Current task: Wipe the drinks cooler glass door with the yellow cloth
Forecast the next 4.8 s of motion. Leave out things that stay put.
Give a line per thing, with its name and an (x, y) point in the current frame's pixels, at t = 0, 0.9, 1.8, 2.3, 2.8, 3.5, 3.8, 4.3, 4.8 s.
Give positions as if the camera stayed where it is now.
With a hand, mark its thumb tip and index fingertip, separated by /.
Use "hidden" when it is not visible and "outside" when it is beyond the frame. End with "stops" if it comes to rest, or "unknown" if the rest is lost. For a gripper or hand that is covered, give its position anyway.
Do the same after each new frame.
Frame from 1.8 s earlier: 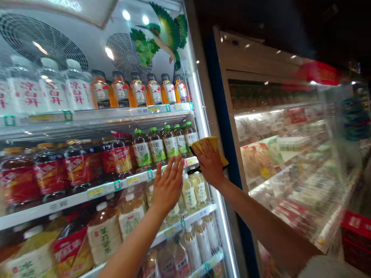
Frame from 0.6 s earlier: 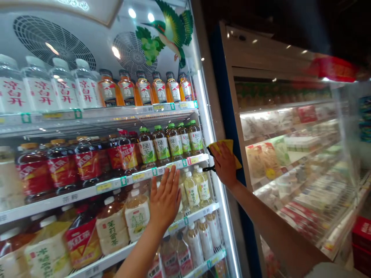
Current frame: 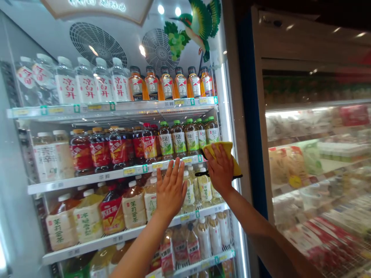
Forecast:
yellow cloth with black trim: (223, 158) (206, 164) (182, 167) (164, 175) (141, 185) (129, 206) (109, 201) (89, 211) (72, 212)
left hand: (186, 181)/(184, 163) (169, 190)/(164, 170) (130, 204)/(124, 184) (119, 210)/(108, 192) unknown
right hand: (211, 162)/(206, 150) (197, 169)/(190, 157) (174, 171)/(167, 157) (155, 182)/(147, 168) (133, 193)/(121, 180) (125, 214)/(106, 202) (102, 211)/(85, 199) (75, 222)/(57, 212) (59, 225)/(40, 214)

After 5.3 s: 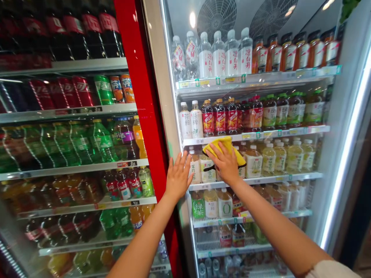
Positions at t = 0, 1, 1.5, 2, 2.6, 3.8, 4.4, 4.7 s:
yellow cloth with black trim: (224, 153) (201, 158) (194, 152) (193, 155) (196, 183) (232, 166) (242, 172) (259, 160)
left hand: (193, 173)/(190, 155) (182, 182)/(179, 164) (180, 190)/(177, 172) (179, 192)/(174, 175) (175, 198)/(171, 181) (193, 185)/(190, 170) (206, 184)/(202, 167) (216, 181)/(213, 164)
right hand: (217, 160)/(206, 150) (191, 163)/(181, 159) (184, 158)/(175, 153) (183, 166)/(173, 163) (185, 188)/(174, 186) (221, 171)/(218, 157) (233, 173)/(231, 157) (247, 165)/(247, 149)

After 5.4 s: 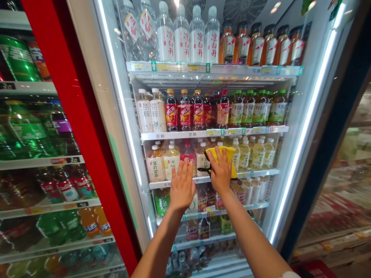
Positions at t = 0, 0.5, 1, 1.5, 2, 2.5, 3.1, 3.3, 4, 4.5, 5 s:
yellow cloth with black trim: (223, 161) (239, 155) (252, 157) (264, 156) (275, 156) (295, 158) (295, 155) (306, 151) (305, 174) (305, 175) (304, 171)
left hand: (194, 180)/(192, 162) (210, 178)/(208, 161) (217, 177)/(217, 160) (220, 174)/(224, 159) (234, 175)/(239, 160) (252, 173)/(256, 157) (263, 170)/(271, 152) (266, 170)/(273, 153) (272, 182)/(281, 165) (266, 185)/(273, 169) (260, 185)/(265, 169)
right hand: (216, 166)/(209, 152) (232, 162)/(225, 147) (244, 163)/(240, 148) (255, 158)/(253, 147) (266, 158)/(264, 147) (282, 158)/(284, 146) (287, 156)/(283, 144) (297, 154)/(295, 141) (298, 175)/(298, 163) (299, 175)/(297, 165) (293, 173)/(295, 161)

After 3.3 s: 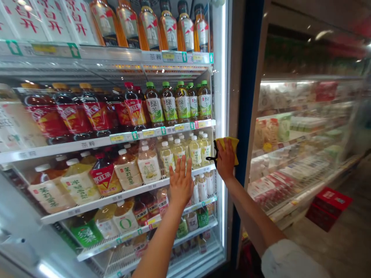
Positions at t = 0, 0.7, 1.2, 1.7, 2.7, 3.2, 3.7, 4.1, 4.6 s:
yellow cloth with black trim: (227, 151) (231, 174) (233, 174) (228, 172) (210, 179) (190, 187) (170, 195) (165, 192) (143, 204)
left hand: (190, 178)/(190, 160) (200, 189)/(204, 171) (194, 194)/(197, 177) (187, 195)/(185, 178) (172, 203)/(168, 183) (155, 211)/(148, 191) (138, 220)/(131, 199) (132, 224)/(123, 202) (107, 235)/(94, 214)
right hand: (220, 155)/(216, 142) (227, 175)/(226, 163) (227, 176)/(227, 165) (220, 175)/(220, 163) (201, 182)/(199, 170) (183, 192)/(179, 178) (164, 203)/(156, 189) (157, 199)/(151, 182) (138, 214)/(126, 197)

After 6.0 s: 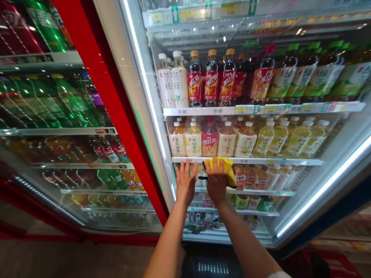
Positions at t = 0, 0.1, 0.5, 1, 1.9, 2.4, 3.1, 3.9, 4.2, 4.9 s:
yellow cloth with black trim: (220, 170) (218, 175) (206, 174) (193, 176) (175, 181) (177, 190) (195, 180) (215, 185) (224, 191) (252, 182)
left hand: (192, 179)/(196, 164) (189, 180)/(194, 165) (181, 184)/(186, 170) (165, 188)/(167, 174) (152, 195)/(156, 181) (151, 199)/(153, 185) (162, 194)/(163, 182) (185, 192)/(192, 182) (191, 192)/(198, 185) (210, 189)/(222, 183)
right hand: (212, 176)/(206, 162) (211, 181)/(202, 171) (199, 178)/(192, 166) (188, 180)/(180, 168) (167, 184)/(158, 179) (168, 195)/(159, 191) (192, 188)/(182, 177) (207, 185)/(212, 175) (220, 189)/(230, 182) (245, 181)/(255, 172)

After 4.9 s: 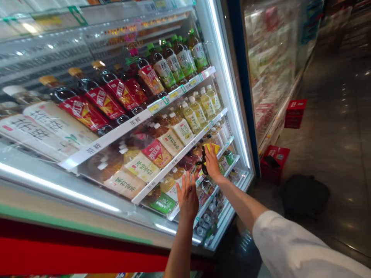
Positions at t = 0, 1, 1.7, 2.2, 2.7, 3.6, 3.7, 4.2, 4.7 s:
yellow cloth with black trim: (210, 154) (230, 133) (236, 130) (238, 121) (242, 119) (245, 122) (246, 126) (245, 126) (242, 129)
left hand: (191, 191)/(194, 176) (206, 168)/(209, 153) (218, 158)/(220, 144) (223, 150)/(226, 136) (223, 151)/(225, 137) (227, 152)/(225, 139) (228, 152)/(226, 140) (228, 153)/(227, 140) (229, 161)/(225, 147)
right hand: (207, 158)/(206, 146) (227, 136)/(228, 125) (233, 129)/(231, 123) (235, 125)/(232, 116) (239, 122)/(237, 114) (242, 128)/(240, 117) (243, 129)/(242, 118) (245, 133)/(238, 124) (243, 135)/(233, 131)

